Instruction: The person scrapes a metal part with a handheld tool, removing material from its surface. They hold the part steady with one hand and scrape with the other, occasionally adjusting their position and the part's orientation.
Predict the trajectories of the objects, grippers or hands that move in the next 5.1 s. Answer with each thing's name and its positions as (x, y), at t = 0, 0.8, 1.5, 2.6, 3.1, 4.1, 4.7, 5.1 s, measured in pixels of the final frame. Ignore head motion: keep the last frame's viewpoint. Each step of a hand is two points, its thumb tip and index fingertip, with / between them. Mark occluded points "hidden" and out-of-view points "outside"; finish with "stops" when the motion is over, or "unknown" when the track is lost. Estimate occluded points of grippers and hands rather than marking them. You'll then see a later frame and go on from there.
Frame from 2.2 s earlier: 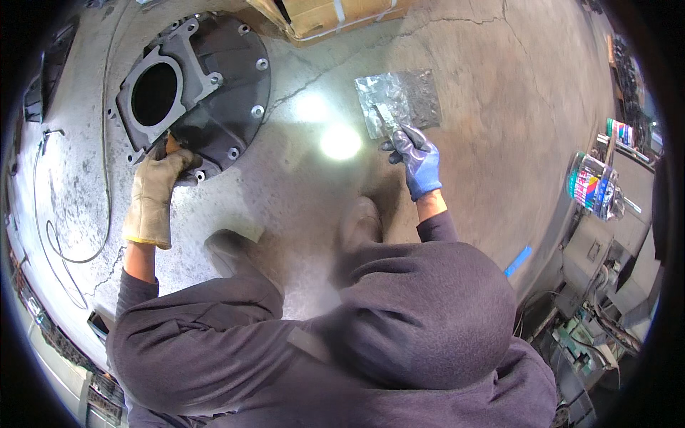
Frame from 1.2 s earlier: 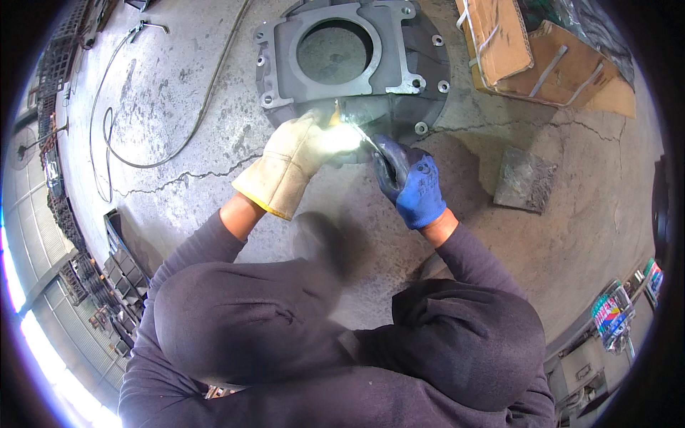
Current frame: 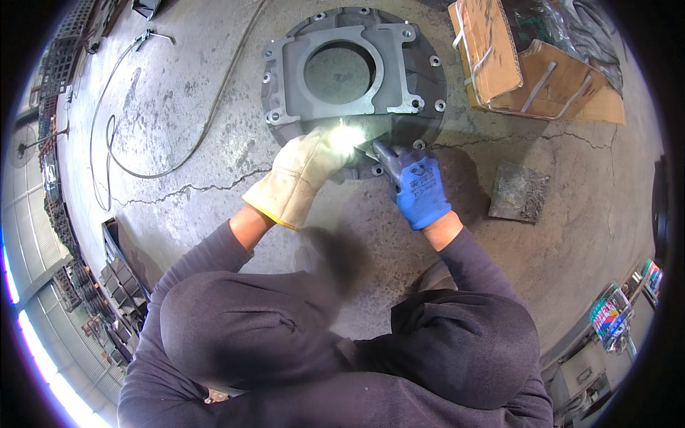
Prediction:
metal putty knife: (375, 156) (377, 153) (378, 152) (377, 155) (377, 153) (388, 141) (499, 206) (504, 203)
orange-handled hand tool: (340, 128) (339, 131) (340, 128) (340, 129) (340, 130) (338, 130) (324, 129) (323, 126)
left hand: (352, 157)/(353, 153) (352, 151)/(340, 151) (355, 150)/(358, 146) (356, 149)/(356, 149) (353, 154)/(355, 148) (352, 156)/(349, 144) (334, 141)/(336, 139) (333, 140)/(335, 139)
right hand: (389, 176)/(376, 144) (387, 168)/(379, 144) (381, 160)/(378, 147) (378, 168)/(373, 152) (378, 166)/(373, 151) (400, 164)/(396, 139) (497, 219)/(501, 205) (504, 215)/(510, 204)

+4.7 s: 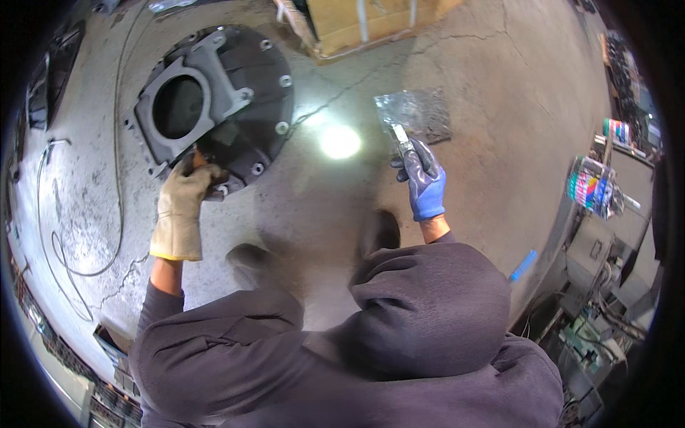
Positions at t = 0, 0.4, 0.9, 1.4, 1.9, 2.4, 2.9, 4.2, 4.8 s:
metal putty knife: (404, 140) (412, 135) (408, 127) (404, 131) (400, 134) (398, 139) (379, 139) (247, 151) (249, 156)
orange-handled hand tool: (198, 158) (195, 157) (195, 157) (196, 157) (196, 156) (196, 156) (199, 155) (215, 150) (215, 151)
square putty mixing plate: (413, 116) (413, 116) (414, 116) (409, 118) (401, 119) stops
left hand: (210, 165)/(215, 161) (207, 165)/(212, 162) (208, 165)/(211, 162) (208, 164)/(213, 161) (209, 164)/(214, 163) (207, 163)/(214, 163) (214, 166)/(213, 162) (237, 167)/(230, 163) (237, 168)/(231, 165)
right hand: (408, 153)/(406, 139) (418, 145)/(418, 133) (413, 136)/(412, 123) (411, 135)/(408, 128) (408, 139)/(402, 131) (410, 142)/(403, 134) (392, 147)/(383, 139) (261, 149)/(254, 149) (256, 160)/(251, 151)

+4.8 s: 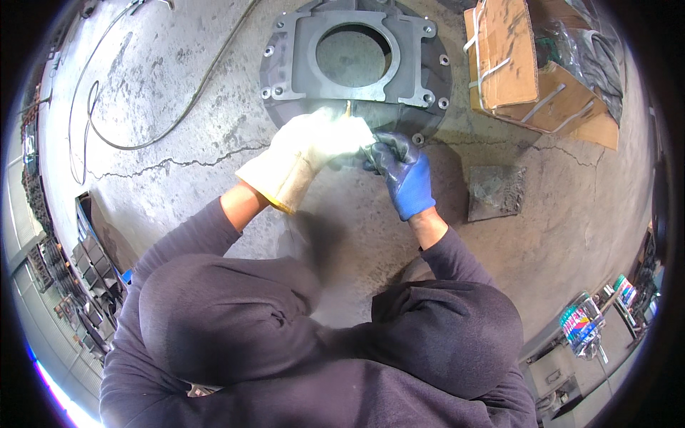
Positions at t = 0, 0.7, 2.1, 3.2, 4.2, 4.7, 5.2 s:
left hand: (367, 148)/(349, 137) (371, 138)/(348, 145) (356, 140)/(346, 141) (358, 141)/(352, 128) (353, 136)/(346, 132) stops
right hand: (376, 148)/(373, 137) (378, 145)/(379, 132) (372, 150)/(371, 128) (373, 151)/(375, 132) (365, 160)/(369, 122) (365, 155)/(366, 127) (370, 153)/(371, 135)

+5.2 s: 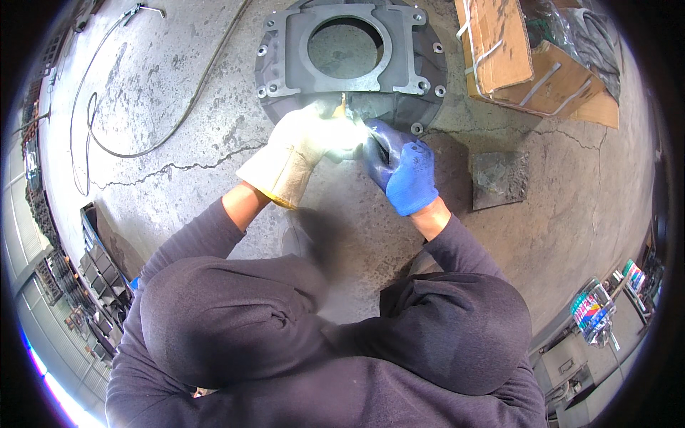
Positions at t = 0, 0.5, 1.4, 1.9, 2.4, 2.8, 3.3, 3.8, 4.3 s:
metal putty knife: (369, 136) (366, 131) (361, 121) (366, 134) (369, 133) (373, 137) (364, 125) stops
left hand: (349, 130)/(344, 127) (348, 130)/(342, 124) (344, 136)/(343, 124) (343, 134)/(340, 124) (343, 127)/(343, 124) (352, 130)/(349, 125) (358, 124)/(354, 122) (352, 135)/(347, 127) (349, 134)/(358, 129)

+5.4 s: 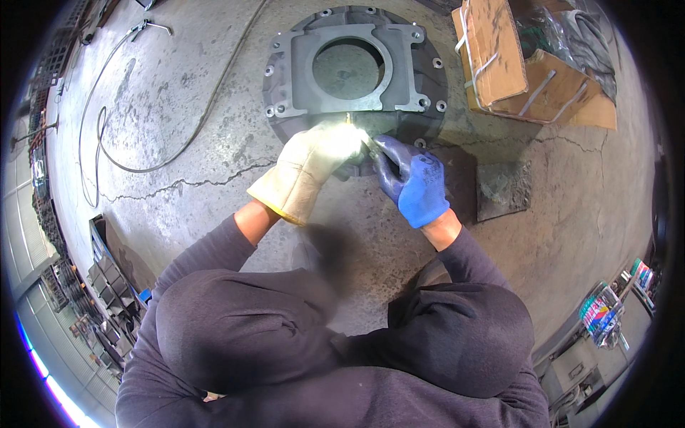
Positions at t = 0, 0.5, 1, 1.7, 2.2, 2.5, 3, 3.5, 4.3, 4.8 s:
metal putty knife: (370, 144) (369, 146) (375, 150) (373, 147) (373, 140) (371, 139) (375, 143) (390, 148) (372, 154) (360, 161)
orange-handled hand tool: (348, 124) (348, 125) (343, 128) (341, 129) (340, 129) (343, 125) (342, 124) (339, 129) (341, 131) (330, 131)
left hand: (361, 149)/(364, 145) (360, 151)/(362, 146) (353, 144)/(355, 137) (355, 146)/(352, 137) (360, 145)/(355, 134) (362, 146)/(362, 136) (353, 149)/(354, 139) (354, 149)/(351, 141) (352, 150)/(351, 143) (340, 145)/(337, 136)
right hand: (378, 159)/(376, 138) (378, 162)/(374, 138) (379, 164)/(378, 145) (371, 151)/(371, 136) (379, 151)/(378, 134) (379, 152)/(381, 134) (388, 152)/(382, 134) (394, 169)/(396, 149) (368, 169)/(379, 157) (354, 170)/(368, 142)

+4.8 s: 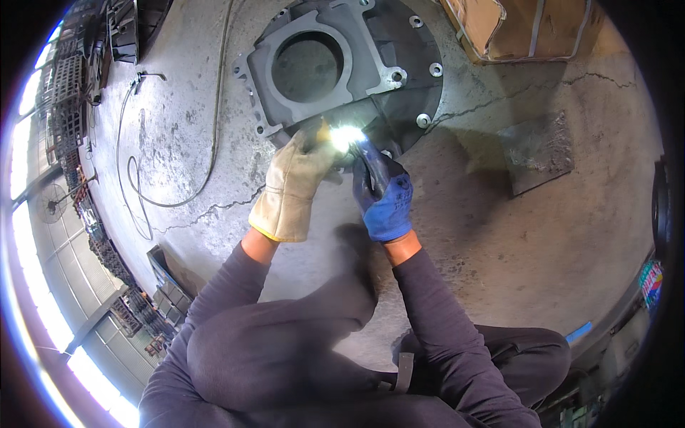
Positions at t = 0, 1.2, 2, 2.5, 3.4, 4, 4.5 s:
right hand: (359, 166)/(359, 136) (350, 180)/(346, 145) (351, 169)/(347, 141) (361, 168)/(360, 143) (354, 165)/(361, 151) (357, 161)/(361, 146) (372, 164)/(370, 147)

